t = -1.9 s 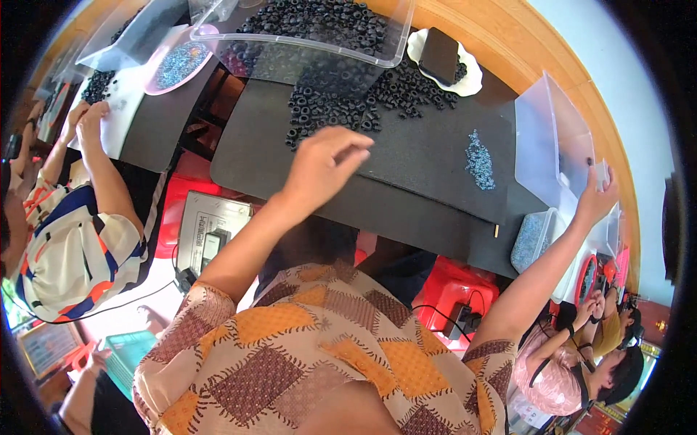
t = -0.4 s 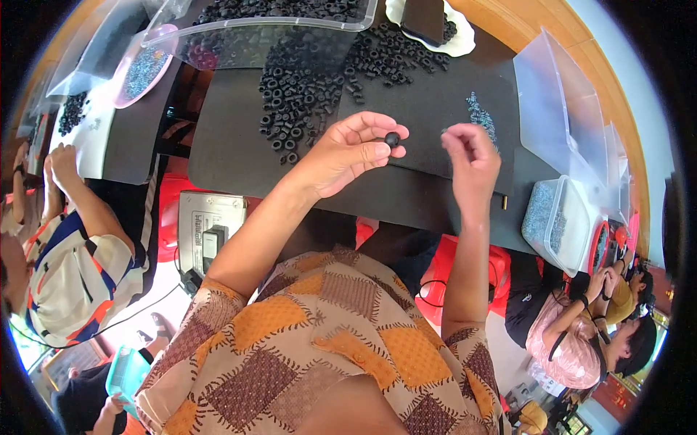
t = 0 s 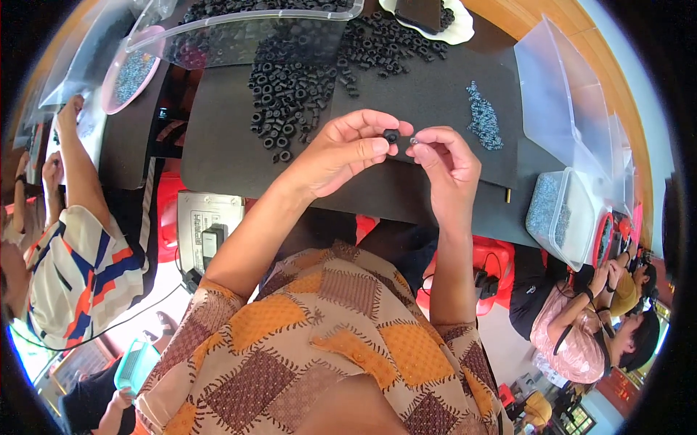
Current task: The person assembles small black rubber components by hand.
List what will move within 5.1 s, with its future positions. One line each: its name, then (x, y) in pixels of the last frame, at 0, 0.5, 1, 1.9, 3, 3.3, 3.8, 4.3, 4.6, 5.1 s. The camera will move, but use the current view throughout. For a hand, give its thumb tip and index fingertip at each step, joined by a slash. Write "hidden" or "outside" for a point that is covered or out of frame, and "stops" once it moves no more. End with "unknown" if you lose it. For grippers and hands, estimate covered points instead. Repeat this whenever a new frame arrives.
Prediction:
black rubber cap: (391, 136) (391, 137) (399, 152) (383, 129) (399, 153) (394, 168) (368, 178) hidden hidden hidden
small blue metal spring: (413, 141) (402, 144) (397, 139) (387, 129) hidden hidden hidden hidden hidden hidden
small black plunger insert: hidden hidden hidden (414, 107) (410, 156) (401, 169) hidden hidden hidden hidden
left hand: (380, 143)/(393, 123) (377, 143)/(386, 121) (389, 157)/(397, 142) (369, 135)/(382, 116) (393, 160)/(400, 144) (389, 175)/(398, 159) (366, 186)/(370, 172) (371, 193)/(377, 184) (374, 194)/(379, 186) (377, 192)/(377, 185)
right hand: (414, 150)/(418, 140) (408, 149)/(414, 142) (399, 159)/(409, 143) (413, 114)/(413, 106) (412, 163)/(417, 156) (399, 176)/(406, 169) (375, 181)/(383, 173) (381, 191)/(385, 183) (380, 189)/(387, 188) (377, 187)/(385, 189)

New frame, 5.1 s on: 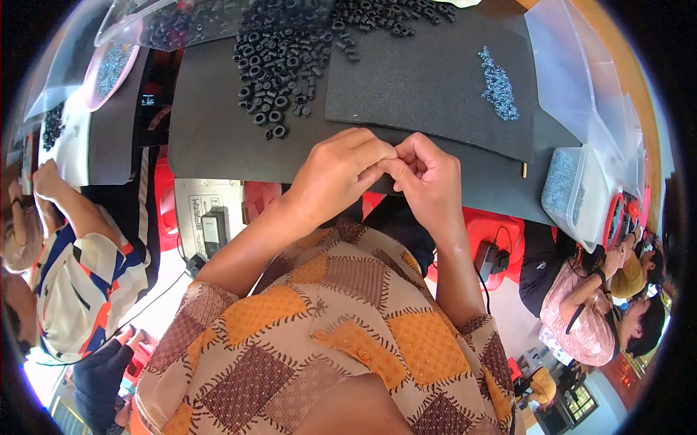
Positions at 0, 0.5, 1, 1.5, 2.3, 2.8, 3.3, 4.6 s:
left hand: (385, 166)/(385, 158) (382, 167)/(390, 155) (379, 162)/(383, 152) (387, 164)/(389, 151) (361, 42)/(369, 20) (389, 63)/(400, 57) (332, 61)/(362, 35) (323, 54)/(323, 43)
right hand: (385, 160)/(394, 162) (383, 158)/(392, 164) (379, 154)/(390, 159) (384, 169)/(392, 138) (507, 84)/(518, 67) (468, 88)/(473, 77) (402, 52)/(403, 35) (423, 63)/(427, 46)

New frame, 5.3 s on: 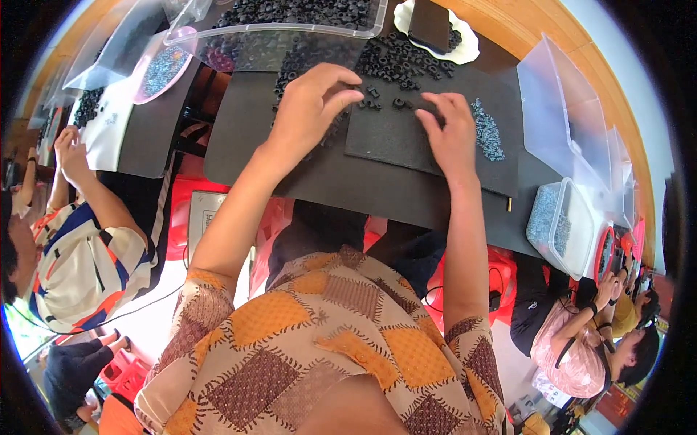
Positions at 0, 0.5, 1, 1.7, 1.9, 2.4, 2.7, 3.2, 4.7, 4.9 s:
black rubber cap: (355, 88) (419, 148) (412, 149) (404, 148) (406, 149) (408, 153) (406, 154) (411, 157) (404, 140) (402, 140)
small blue metal spring: hidden hidden hidden hidden (430, 151) (416, 156) (416, 158) (422, 160) hidden (419, 156)
left hand: (359, 102)/(359, 90) (415, 157)/(421, 142) (406, 156)/(415, 141) (401, 154)/(410, 136) (404, 159)/(410, 141) (407, 162)/(412, 142) (405, 163)/(412, 141) (405, 163)/(414, 146) (399, 143)/(403, 131) (394, 143)/(399, 133)
right hand: (423, 114)/(429, 101) (475, 138)/(477, 133) (468, 137)/(470, 132) (459, 127)/(460, 125) (445, 143)/(441, 141) (417, 164)/(420, 156) (421, 166)/(424, 158) (422, 167)/(426, 159) (404, 157)/(412, 149) (418, 162)/(425, 156)

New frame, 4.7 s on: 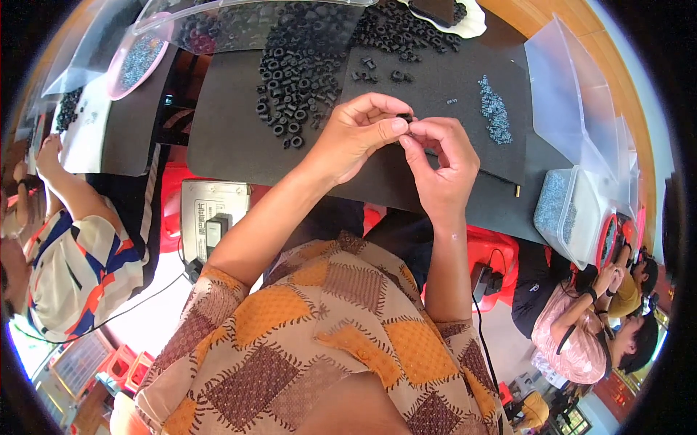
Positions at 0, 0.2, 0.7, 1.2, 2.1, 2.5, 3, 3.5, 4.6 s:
black rubber cap: (404, 119) (402, 118) (416, 127) (423, 136) (422, 137) (415, 129) (417, 143) (414, 167) (410, 166)
small black plunger insert: (407, 77) (407, 77) (407, 77) (407, 77) (432, 107) (443, 120) (426, 145) (423, 173) (422, 169)
left hand: (398, 123)/(403, 109) (393, 122)/(399, 111) (407, 133)/(415, 113) (414, 146)/(421, 119) (409, 141)/(421, 120) (406, 142)/(411, 114) (414, 151)/(420, 134) (405, 176)/(416, 157) (409, 178)/(412, 159)
right hand: (404, 138)/(413, 129) (420, 143)/(428, 137) (432, 135)/(437, 129) (428, 144)/(435, 131) (423, 83)/(426, 74) (438, 127)/(446, 118) (426, 151)/(434, 143) (420, 177)/(424, 172) (426, 172)/(427, 162)

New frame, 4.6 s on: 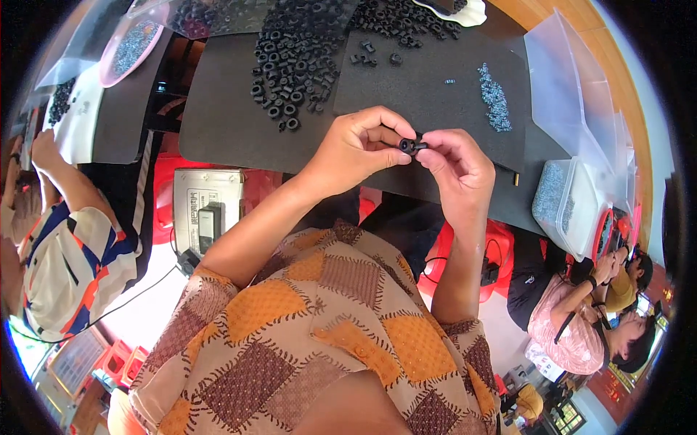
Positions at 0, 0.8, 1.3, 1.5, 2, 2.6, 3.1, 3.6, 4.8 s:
black rubber cap: (407, 146) (407, 154) (391, 157) (381, 152) (374, 154) hidden hidden hidden hidden
left hand: (406, 158)/(410, 139) (400, 162)/(405, 140) (386, 163)/(397, 147) (379, 157)/(388, 142) (374, 160)/(382, 140) (378, 168)/(386, 152) (384, 170)/(392, 154) (381, 167)/(399, 151) (387, 170)/(403, 155)
right hand: (423, 152)/(425, 141) (418, 161)/(423, 152) (394, 168)/(402, 162) (383, 165)/(394, 157) (382, 160)/(389, 151) (379, 157)/(391, 158) (382, 159)/(397, 162) (385, 156)/(397, 159) (389, 159)/(397, 161)

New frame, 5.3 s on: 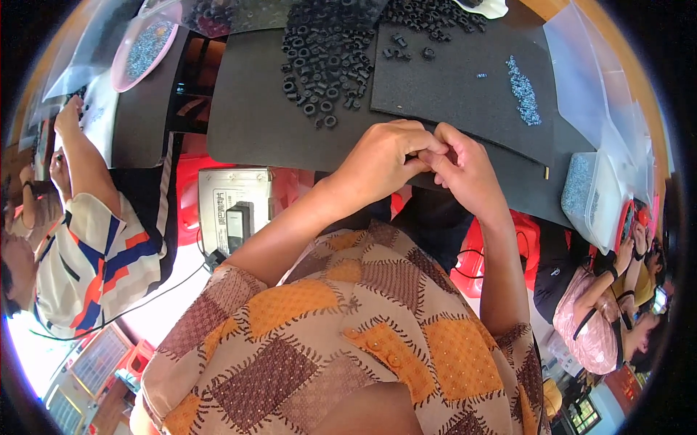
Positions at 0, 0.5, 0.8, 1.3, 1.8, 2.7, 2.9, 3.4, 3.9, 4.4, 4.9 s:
black rubber cap: hidden hidden hidden (421, 144) (418, 126) (431, 142) (428, 143) (442, 162) (428, 153) (423, 147) (424, 150)
small black plunger insert: hidden hidden hidden hidden (435, 128) (441, 149) (436, 148) (450, 168) hidden hidden hidden
left hand: (428, 166)/(443, 149) (426, 162)/(444, 149) (421, 157)/(439, 143) (420, 151)/(434, 139) (420, 136)/(426, 116) (420, 143)/(430, 124) (420, 145)/(429, 128) (434, 163)/(443, 147) (425, 158)/(427, 144) stops
right hand: (431, 156)/(436, 154) (426, 153)/(433, 153) (422, 144)/(431, 147) (450, 140)/(451, 131) (432, 153)/(441, 132) (440, 158)/(445, 147) (440, 155)/(445, 146) (445, 174)/(457, 168) (430, 172)/(442, 164) (428, 160)/(440, 149) (428, 160)/(441, 147)

